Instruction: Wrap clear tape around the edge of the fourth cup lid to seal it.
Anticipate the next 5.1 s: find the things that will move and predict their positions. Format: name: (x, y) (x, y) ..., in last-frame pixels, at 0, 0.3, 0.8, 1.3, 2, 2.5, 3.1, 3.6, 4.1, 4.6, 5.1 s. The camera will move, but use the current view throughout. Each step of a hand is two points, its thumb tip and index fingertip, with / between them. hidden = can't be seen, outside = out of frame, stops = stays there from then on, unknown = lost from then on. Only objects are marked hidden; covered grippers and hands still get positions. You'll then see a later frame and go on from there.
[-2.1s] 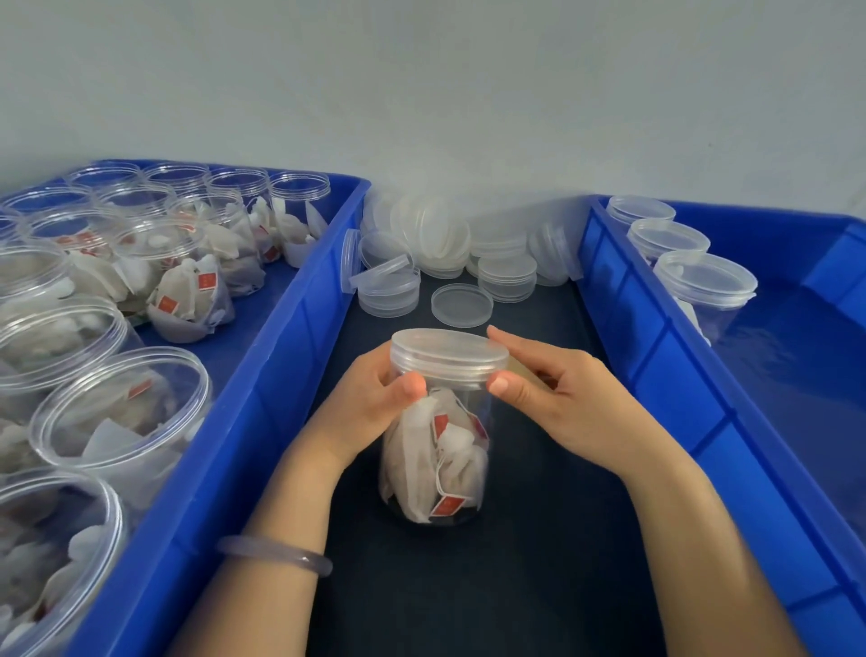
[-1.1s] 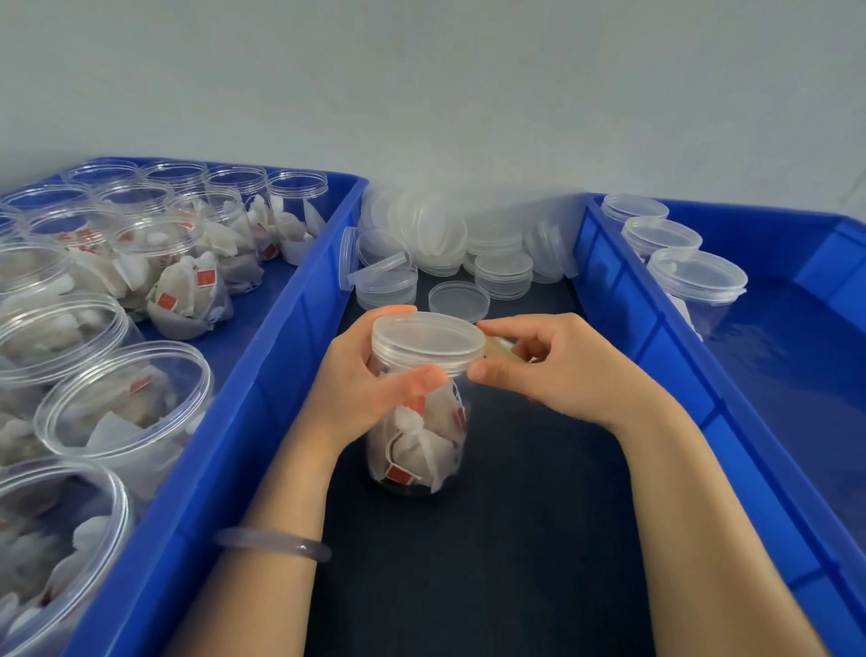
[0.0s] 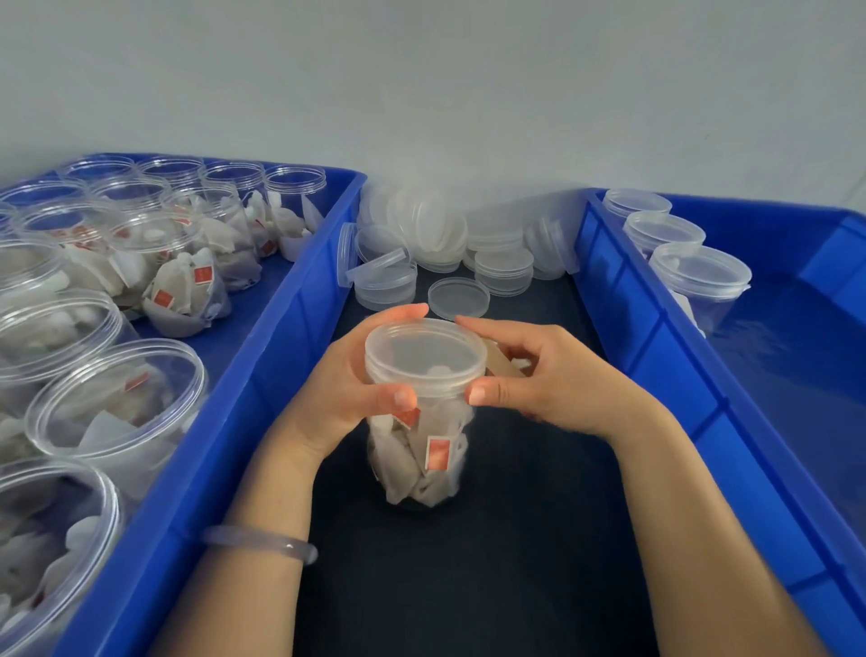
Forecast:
clear plastic cup of tea bags: (422, 412) (430, 394) (427, 401) (434, 418) (429, 427) (421, 418) (410, 406) (414, 405) (422, 396) (430, 395) (431, 395)
roll of clear tape: (507, 360) (518, 365) (517, 356) (518, 386) (517, 362) (505, 361) (483, 359) (506, 370) (504, 357) (522, 351) (524, 386)
left hand: (439, 396)/(426, 310) (489, 386)/(436, 292) (459, 412)/(444, 319) (487, 390)/(492, 334) (507, 429)/(499, 334) (494, 402)/(468, 316) (501, 401)/(417, 321) (498, 420)/(464, 324) (507, 406)/(487, 317) (465, 392)/(489, 321) (462, 354)/(476, 337)
right hand: (460, 399)/(438, 321) (452, 383)/(443, 315) (465, 389)/(457, 324) (487, 395)/(461, 342) (468, 394)/(474, 335) (469, 386)/(452, 336) (445, 376)/(449, 328) (474, 404)/(467, 359) (458, 379)/(459, 331) (487, 380)/(472, 333) (482, 378)/(515, 403)

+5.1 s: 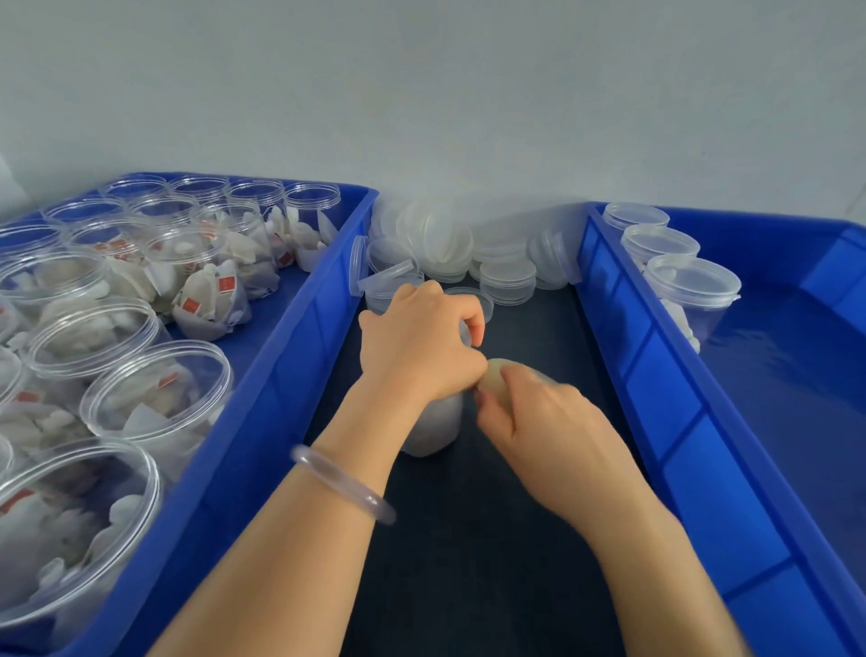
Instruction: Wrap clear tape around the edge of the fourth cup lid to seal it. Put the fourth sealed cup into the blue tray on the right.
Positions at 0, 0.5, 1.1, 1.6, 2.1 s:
clear plastic cup of tea bags: (432, 393) (422, 367) (412, 363) (585, 259) (804, 343)
roll of clear tape: (517, 386) (540, 399) (541, 406) stops
left hand: (462, 357)/(475, 342) (500, 301)/(462, 275) (452, 376)/(407, 318) (529, 169)/(570, 177) (730, 316)/(739, 292)
right hand: (478, 379)/(509, 403) (476, 404)/(500, 391) (455, 347)/(461, 320) (612, 206)/(627, 190) (832, 297)/(829, 289)

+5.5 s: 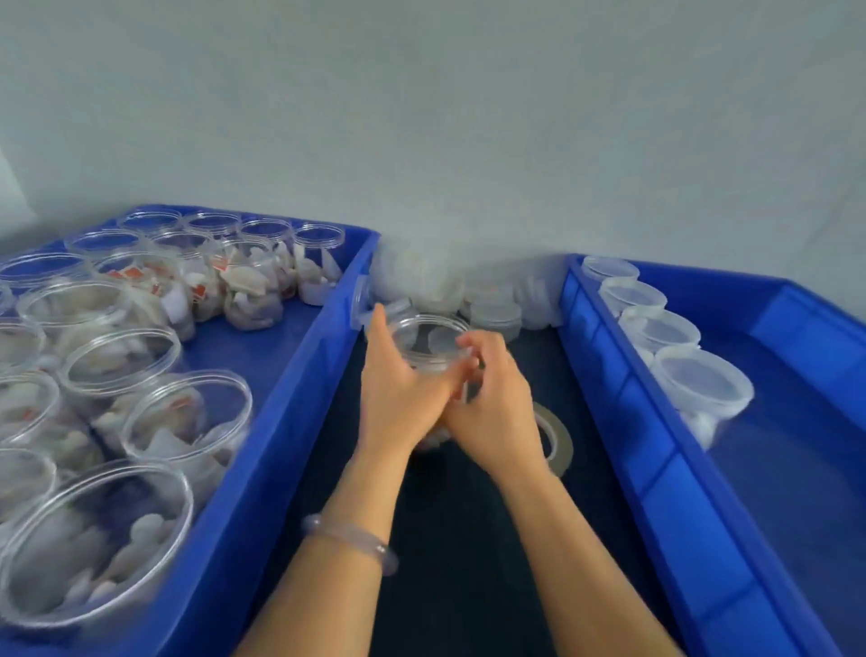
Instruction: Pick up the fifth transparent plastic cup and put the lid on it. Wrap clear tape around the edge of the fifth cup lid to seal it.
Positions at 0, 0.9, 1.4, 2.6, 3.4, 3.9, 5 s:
clear plastic cup of tea bags: (430, 377) (435, 394) (440, 410) (446, 416) (454, 413) (438, 391) (438, 391)
translucent round plastic lid: hidden (489, 331) (434, 378) (447, 374) (453, 373) (439, 356) (439, 356)
left hand: (477, 357)/(385, 298) (474, 411)/(412, 333) (472, 404)/(455, 367) (478, 421)/(446, 363) (485, 406)/(452, 365) (468, 399)/(392, 353) (479, 429)/(486, 445)

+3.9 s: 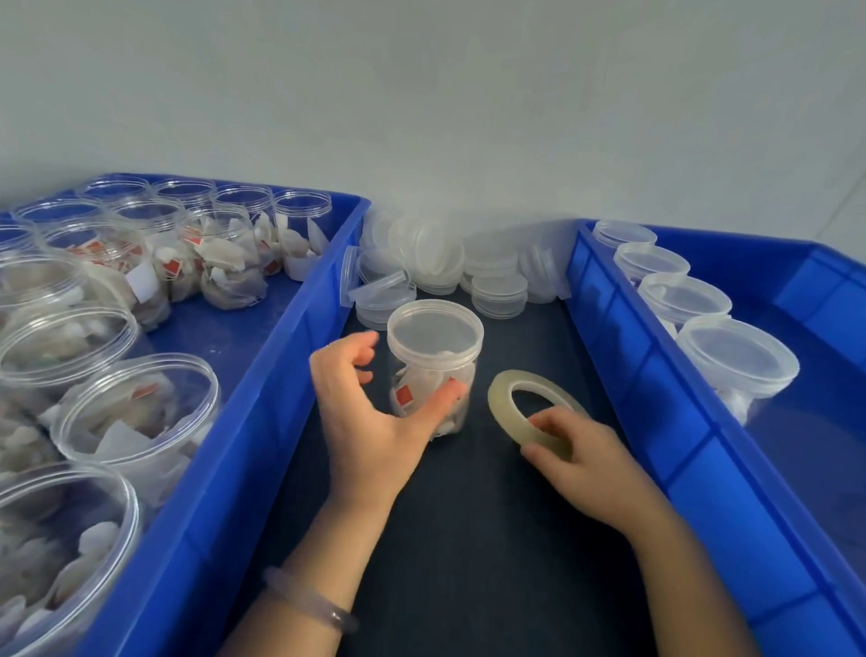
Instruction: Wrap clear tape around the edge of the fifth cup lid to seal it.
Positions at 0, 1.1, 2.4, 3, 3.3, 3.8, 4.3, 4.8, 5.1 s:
roll of clear tape: (540, 413) (531, 418) (522, 350) (513, 351) (527, 365) (525, 376) (511, 383) (502, 383) (513, 380)
clear plastic cup of tea bags: (433, 371) (433, 371) (440, 363) (439, 369) (451, 386) (435, 421) (429, 422) (415, 427) (432, 444)
translucent round plastic lid: (434, 331) (434, 331) (438, 329) (439, 331) (450, 344) (431, 354) (433, 362) (418, 357) (434, 368)
left hand: (470, 380)/(382, 328) (483, 413)/(492, 432) (497, 407)/(441, 325) (492, 390)/(432, 326) (490, 390)/(443, 341) (441, 374)/(419, 350) (473, 415)/(421, 329) (432, 387)/(399, 327) (439, 390)/(421, 340)
right hand: (517, 445)/(513, 425) (498, 467)/(512, 443) (479, 364)/(475, 374) (465, 361)/(470, 373) (487, 381)/(486, 392) (488, 374)/(476, 351) (470, 391)/(454, 336) (506, 397)/(473, 356) (493, 387)/(472, 336)

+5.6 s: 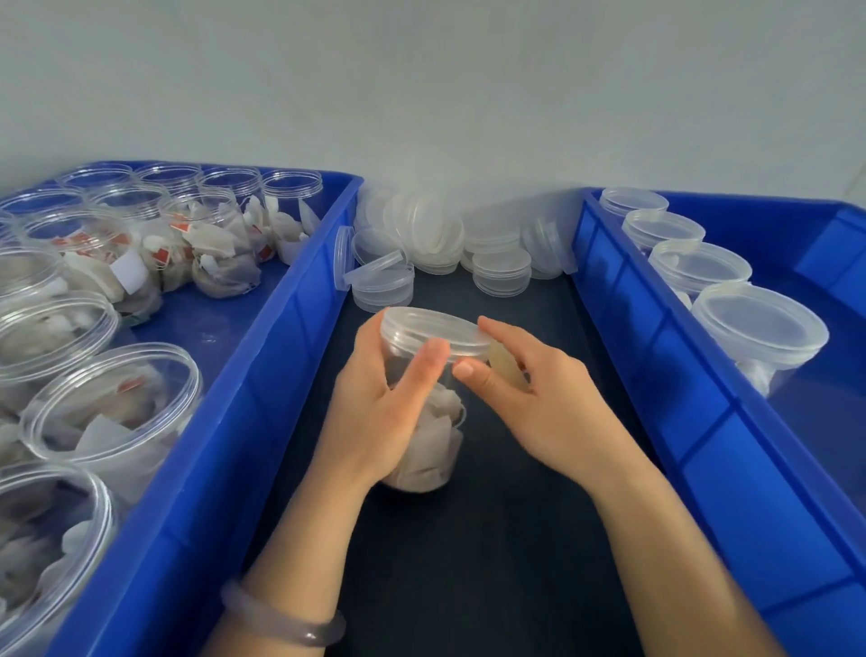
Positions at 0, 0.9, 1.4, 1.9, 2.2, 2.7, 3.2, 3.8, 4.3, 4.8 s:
roll of clear tape: (509, 364) (523, 381) (519, 371) (530, 382) (530, 370) (515, 368) (522, 377) (532, 385) (530, 389) (516, 372)
clear plastic cup of tea bags: (428, 400) (433, 440) (414, 418) (433, 447) (440, 404) (421, 414) (436, 439) (409, 437) (426, 450) (444, 420)
translucent round plastic lid: (436, 332) (447, 361) (426, 344) (449, 367) (455, 346) (422, 349) (439, 365) (410, 359) (429, 375) (456, 354)
left hand: (446, 338)/(432, 313) (459, 391)/(453, 348) (450, 367)/(428, 334) (444, 394)/(458, 358) (469, 385)/(413, 301) (456, 390)/(406, 311) (457, 410)/(434, 319) (430, 390)/(412, 322) (439, 408)/(438, 333) (537, 434)/(499, 304)
right hand: (461, 367)/(470, 307) (481, 393)/(460, 360) (492, 386)/(472, 315) (497, 411)/(474, 332) (478, 397)/(469, 330) (492, 393)/(471, 338) (477, 396)/(457, 332) (514, 426)/(484, 367) (488, 406)/(468, 337) (469, 392)/(460, 325)

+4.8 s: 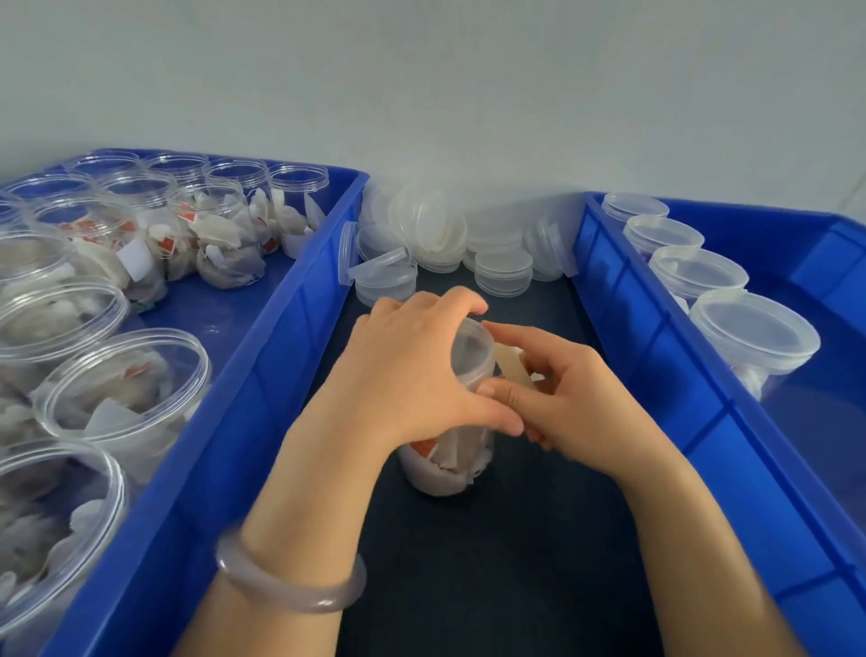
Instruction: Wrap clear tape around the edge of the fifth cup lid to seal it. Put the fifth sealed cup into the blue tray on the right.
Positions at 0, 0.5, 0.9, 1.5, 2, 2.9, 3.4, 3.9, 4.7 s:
roll of clear tape: (518, 368) (530, 365) (552, 359) (542, 346) (518, 369) (541, 377) stops
clear plastic cup of tea bags: (447, 413) (446, 385) (453, 382) (438, 346) (420, 343) (431, 356) (451, 374) (539, 322) (831, 446)
translucent round plastic lid: (460, 350) (469, 338) (454, 327) (434, 313) (419, 302) (433, 310) (454, 331) (546, 253) hidden
left hand: (537, 428)/(503, 302) (515, 396)/(516, 330) (487, 327)/(500, 314) (475, 316)/(478, 290) (462, 382)/(387, 295) (456, 400)/(416, 315) (484, 426)/(445, 330) (497, 224)/(538, 224) (830, 374)/(852, 337)
right hand: (472, 385)/(465, 321) (499, 380)/(492, 341) (506, 368)/(508, 367) (509, 349)/(511, 334) (467, 375)/(475, 335) (486, 337)/(482, 343) (508, 279)/(488, 296) (584, 225)/(557, 212) (832, 377)/(786, 365)

